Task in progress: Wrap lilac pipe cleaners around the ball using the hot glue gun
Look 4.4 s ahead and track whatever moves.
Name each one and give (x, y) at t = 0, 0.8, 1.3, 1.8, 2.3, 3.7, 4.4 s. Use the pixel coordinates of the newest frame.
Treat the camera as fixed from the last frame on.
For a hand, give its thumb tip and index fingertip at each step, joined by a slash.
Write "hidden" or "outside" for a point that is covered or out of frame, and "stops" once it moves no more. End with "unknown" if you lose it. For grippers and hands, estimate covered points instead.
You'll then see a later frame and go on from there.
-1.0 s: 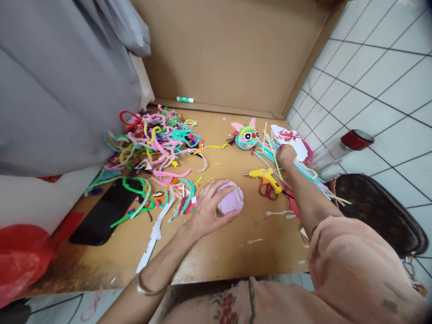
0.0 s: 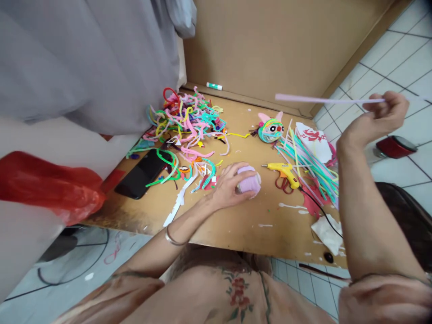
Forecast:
ball wrapped in lilac pipe cleaners: (248, 182) (241, 181) (238, 173) (237, 169) (241, 178) (237, 176) (237, 178)
long lilac pipe cleaner: (358, 101) (294, 229) (304, 212) (279, 206) (275, 218) (235, 198) (235, 198)
yellow hot glue gun: (283, 170) (283, 170) (283, 170) (283, 170) (283, 170) (289, 162) (273, 165)
left hand: (255, 194)/(254, 175) (241, 183)/(242, 169) (232, 165)/(233, 158) (245, 185)/(236, 154) (243, 189)/(242, 165) (239, 184)/(238, 162) (238, 187)/(240, 166)
right hand: (376, 115)/(381, 98) (267, 194)/(256, 193) (278, 176)/(265, 168) (260, 175)/(249, 165) (259, 179)/(253, 173) (285, 170)/(294, 166) (271, 173)/(275, 171)

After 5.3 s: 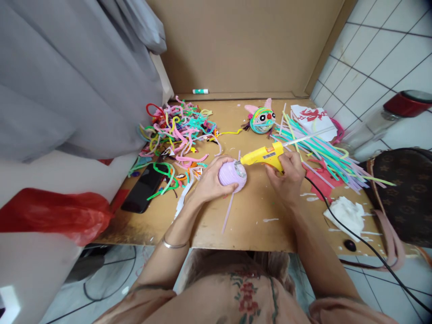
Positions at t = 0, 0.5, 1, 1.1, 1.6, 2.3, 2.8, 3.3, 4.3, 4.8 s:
ball wrapped in lilac pipe cleaners: (232, 176) (232, 175) (232, 176) (232, 176) (232, 176) (220, 160) (225, 163) (237, 172) (232, 176) (232, 177)
long lilac pipe cleaner: (232, 196) (232, 196) (232, 196) (232, 196) (232, 196) (232, 196) (224, 186) (277, 259) (268, 267) (267, 264)
yellow hot glue gun: (266, 156) (266, 155) (267, 155) (267, 155) (274, 150) (295, 161) stops
left hand: (235, 185)/(233, 162) (234, 185)/(234, 163) (235, 185)/(233, 163) (234, 185)/(234, 163) (234, 185)/(232, 162) (224, 166)/(214, 147) (228, 168)/(218, 149) (239, 179)/(237, 158) (233, 185)/(235, 164) (232, 186)/(235, 165)
right hand: (268, 164)/(271, 163) (268, 165)/(271, 165) (269, 163)/(272, 164) (269, 164)/(272, 164) (270, 160)/(278, 158) (265, 164)/(260, 158) (251, 170)/(246, 172) (265, 182)/(257, 171) (240, 193)/(233, 184) (240, 193)/(231, 185)

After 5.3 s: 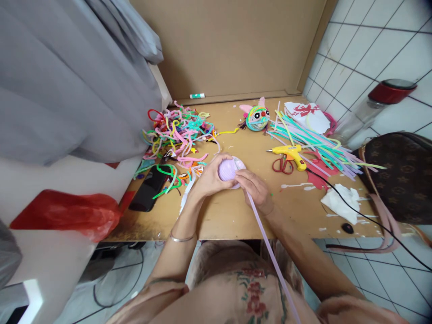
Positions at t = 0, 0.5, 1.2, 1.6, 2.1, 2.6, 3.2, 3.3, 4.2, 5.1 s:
long lilac pipe cleaner: (265, 238) (267, 238) (268, 237) (312, 226) (299, 178) (296, 164) (303, 163) (301, 166) (302, 147) (323, 194)
left hand: (233, 181)/(232, 161) (233, 180)/(232, 162) (233, 181)/(234, 162) (235, 181)/(233, 162) (236, 182)/(233, 164) (236, 183)/(235, 164) (237, 184)/(235, 164) (237, 184)/(235, 164) (232, 171)/(232, 166) (232, 172)/(231, 165)
right hand: (241, 187)/(233, 178) (241, 186)/(231, 178) (241, 186)/(232, 178) (245, 176)/(236, 172) (246, 172)/(239, 173) (241, 171)/(238, 175) (239, 172)/(233, 171) (239, 172)/(233, 172) (237, 174)/(237, 169) (236, 178)/(229, 171)

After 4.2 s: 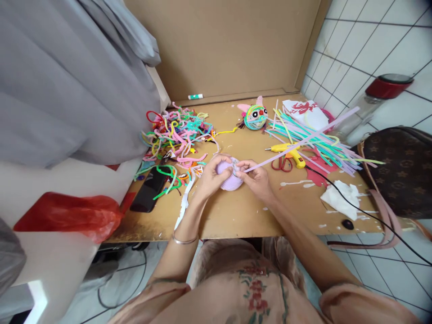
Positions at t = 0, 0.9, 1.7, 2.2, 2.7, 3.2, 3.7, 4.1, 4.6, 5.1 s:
long lilac pipe cleaner: (298, 144) (324, 191) (301, 243) (319, 224) (324, 183) (325, 178) (326, 173) (301, 192) (272, 152) (276, 154)
right hand: (236, 173)/(236, 168) (235, 177)/(228, 170) (237, 179)/(229, 176) (237, 176)/(229, 178) (236, 174)/(229, 175) (235, 173)/(230, 175) (235, 174)/(230, 175) (241, 175)/(242, 177) (241, 170)/(245, 172) (238, 172)/(243, 173)

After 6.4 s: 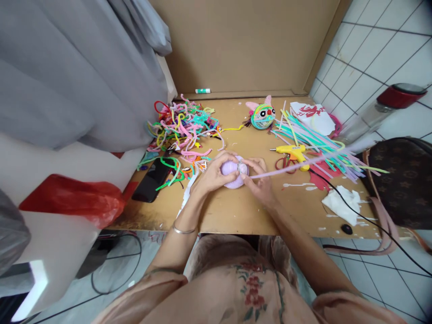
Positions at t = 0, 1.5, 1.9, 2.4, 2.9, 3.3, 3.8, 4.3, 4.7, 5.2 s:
long lilac pipe cleaner: (304, 164) (316, 220) (278, 237) (297, 241) (297, 242) (290, 240) (287, 242) (285, 238) (281, 241) (285, 242)

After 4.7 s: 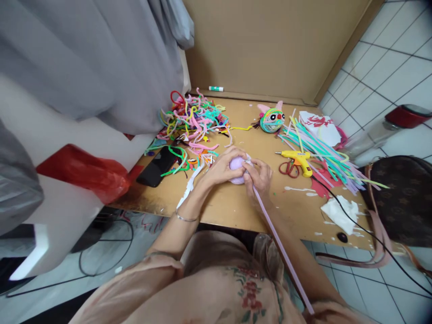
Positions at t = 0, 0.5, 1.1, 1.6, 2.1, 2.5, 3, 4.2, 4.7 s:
long lilac pipe cleaner: (277, 239) (282, 241) (280, 241) (273, 247) (261, 243) (285, 241) stops
left hand: (243, 170)/(246, 162) (244, 169)/(244, 162) (243, 169)/(245, 162) (245, 171)/(244, 158) (244, 170)/(244, 158) (242, 171)/(246, 149) (240, 161)/(237, 145) (237, 154)/(238, 146) (241, 156)/(240, 147)

